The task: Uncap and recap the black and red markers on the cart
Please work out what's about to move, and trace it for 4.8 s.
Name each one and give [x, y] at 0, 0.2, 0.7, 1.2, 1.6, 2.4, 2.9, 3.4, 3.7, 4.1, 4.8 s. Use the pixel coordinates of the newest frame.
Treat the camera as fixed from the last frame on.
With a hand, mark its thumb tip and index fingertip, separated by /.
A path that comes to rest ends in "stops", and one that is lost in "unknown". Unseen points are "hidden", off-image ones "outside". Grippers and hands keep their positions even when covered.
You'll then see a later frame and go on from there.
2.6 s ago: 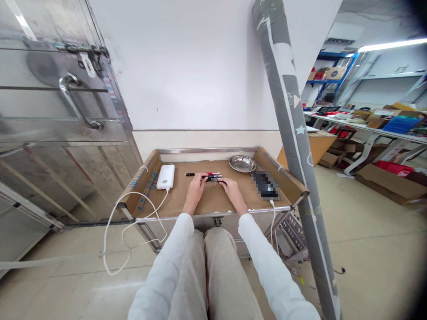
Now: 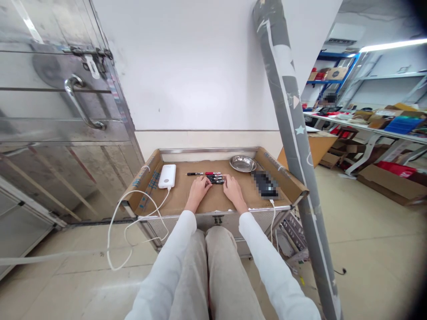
black marker: [195, 174] [195, 174] [196, 176] [212, 179] [212, 177] [213, 177] [211, 176] [212, 176] [211, 177] [216, 179] [215, 183]
left hand: [211, 184]/[210, 184] [203, 178]/[203, 177] [195, 179]/[195, 177] [214, 183]/[216, 180] [211, 180]/[211, 176] [205, 178]/[208, 175] [204, 177]/[207, 174] [204, 177]/[206, 174] [202, 176]/[205, 173] [214, 186]/[216, 186] [209, 187]/[214, 183]
right hand: [227, 182]/[223, 178] [228, 182]/[223, 182] [226, 183]/[220, 181] [219, 183]/[214, 177] [219, 184]/[214, 180] [220, 182]/[216, 181] [218, 183]/[216, 182] [217, 185]/[215, 182] [217, 183]/[215, 183] [226, 178]/[223, 178] [218, 186]/[215, 183]

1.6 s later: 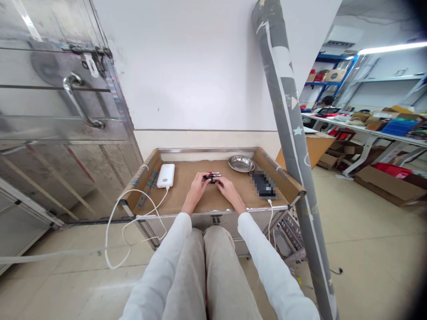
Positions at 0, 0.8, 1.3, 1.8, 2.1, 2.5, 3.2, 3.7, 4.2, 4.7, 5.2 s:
left hand: [209, 180]/[209, 175] [204, 177]/[206, 174] [202, 177]/[205, 174] [202, 177]/[205, 173] [201, 176]/[203, 173] [212, 186]/[214, 185] [208, 186]/[213, 183] [210, 185]/[212, 184] [207, 182]/[210, 183] [204, 181]/[208, 182] [210, 185]/[212, 184]
right hand: [217, 184]/[212, 180] [218, 182]/[215, 181] [217, 183]/[215, 182] [215, 184]/[213, 182] [216, 183]/[214, 183] [224, 178]/[222, 178] [216, 185]/[214, 183] [229, 182]/[226, 181] [223, 178]/[222, 178] [222, 181]/[217, 178] [222, 182]/[218, 183]

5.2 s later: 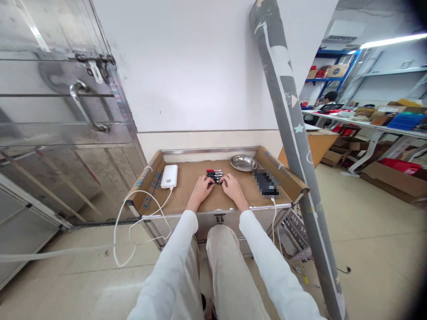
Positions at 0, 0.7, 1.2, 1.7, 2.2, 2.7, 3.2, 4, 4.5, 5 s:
black marker: [216, 182] [216, 181] [216, 181] [217, 183] [215, 179] [199, 175] [195, 176] stops
left hand: [213, 185]/[214, 184] [213, 179]/[213, 179] [215, 183]/[216, 183] [218, 186]/[218, 183] [215, 181]/[215, 180] [202, 175]/[203, 175] [209, 180]/[211, 179] [214, 182]/[216, 182] [216, 185]/[218, 181] [212, 178]/[214, 176]
right hand: [225, 182]/[220, 182] [223, 181]/[221, 181] [220, 182]/[216, 181] [226, 177]/[223, 177] [224, 178]/[221, 178] [223, 181]/[218, 173] [223, 181]/[219, 180] [218, 183]/[217, 183] [226, 177]/[222, 177] [219, 184]/[214, 172]

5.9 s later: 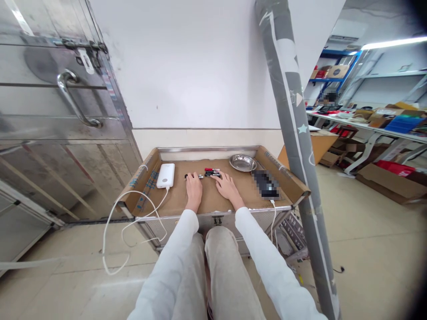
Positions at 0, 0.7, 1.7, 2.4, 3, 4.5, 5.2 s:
black marker: [212, 175] [214, 176] [216, 177] [215, 177] [215, 178] [193, 180] [192, 181]
left hand: [196, 179]/[197, 177] [207, 179]/[210, 177] [210, 178]/[212, 179] [212, 180]/[214, 180] [216, 182]/[219, 175] [198, 181]/[197, 179] [211, 176]/[213, 175]
right hand: [218, 182]/[212, 176] [222, 180]/[219, 177] [223, 179]/[223, 178] [218, 180]/[217, 181] [223, 177]/[222, 176] [214, 178]/[210, 173] [221, 176]/[220, 175]

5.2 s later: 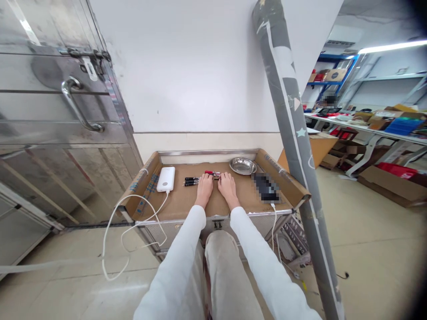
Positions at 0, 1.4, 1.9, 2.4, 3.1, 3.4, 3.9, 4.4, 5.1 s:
black marker: [214, 176] [216, 175] [215, 180] [197, 184] [191, 187] stops
left hand: [211, 180]/[213, 179] [214, 181]/[217, 173] [215, 182]/[214, 181] [199, 182]/[198, 180] [202, 186]/[202, 181] [205, 185]/[206, 185] [210, 182]/[212, 181] [213, 180]/[215, 181] [219, 181]/[220, 179]

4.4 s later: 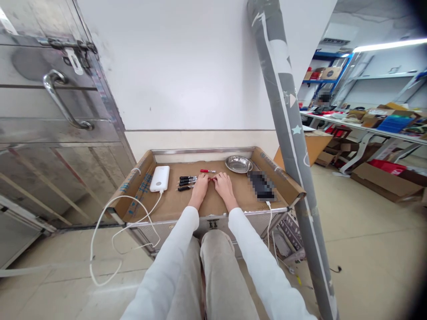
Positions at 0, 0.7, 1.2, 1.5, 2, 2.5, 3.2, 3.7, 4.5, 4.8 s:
red marker: [207, 171] [214, 176] [211, 178] [208, 179] [185, 192] [188, 188] [188, 188] [190, 187] [207, 182] [211, 175]
left hand: [209, 179]/[210, 179] [214, 180]/[215, 177] [209, 181]/[210, 179] [207, 181]/[208, 179] [195, 191]/[193, 186] [208, 186]/[212, 187] [208, 189]/[212, 192] [185, 189]/[185, 186] [208, 183]/[207, 180] [209, 172]/[209, 168]

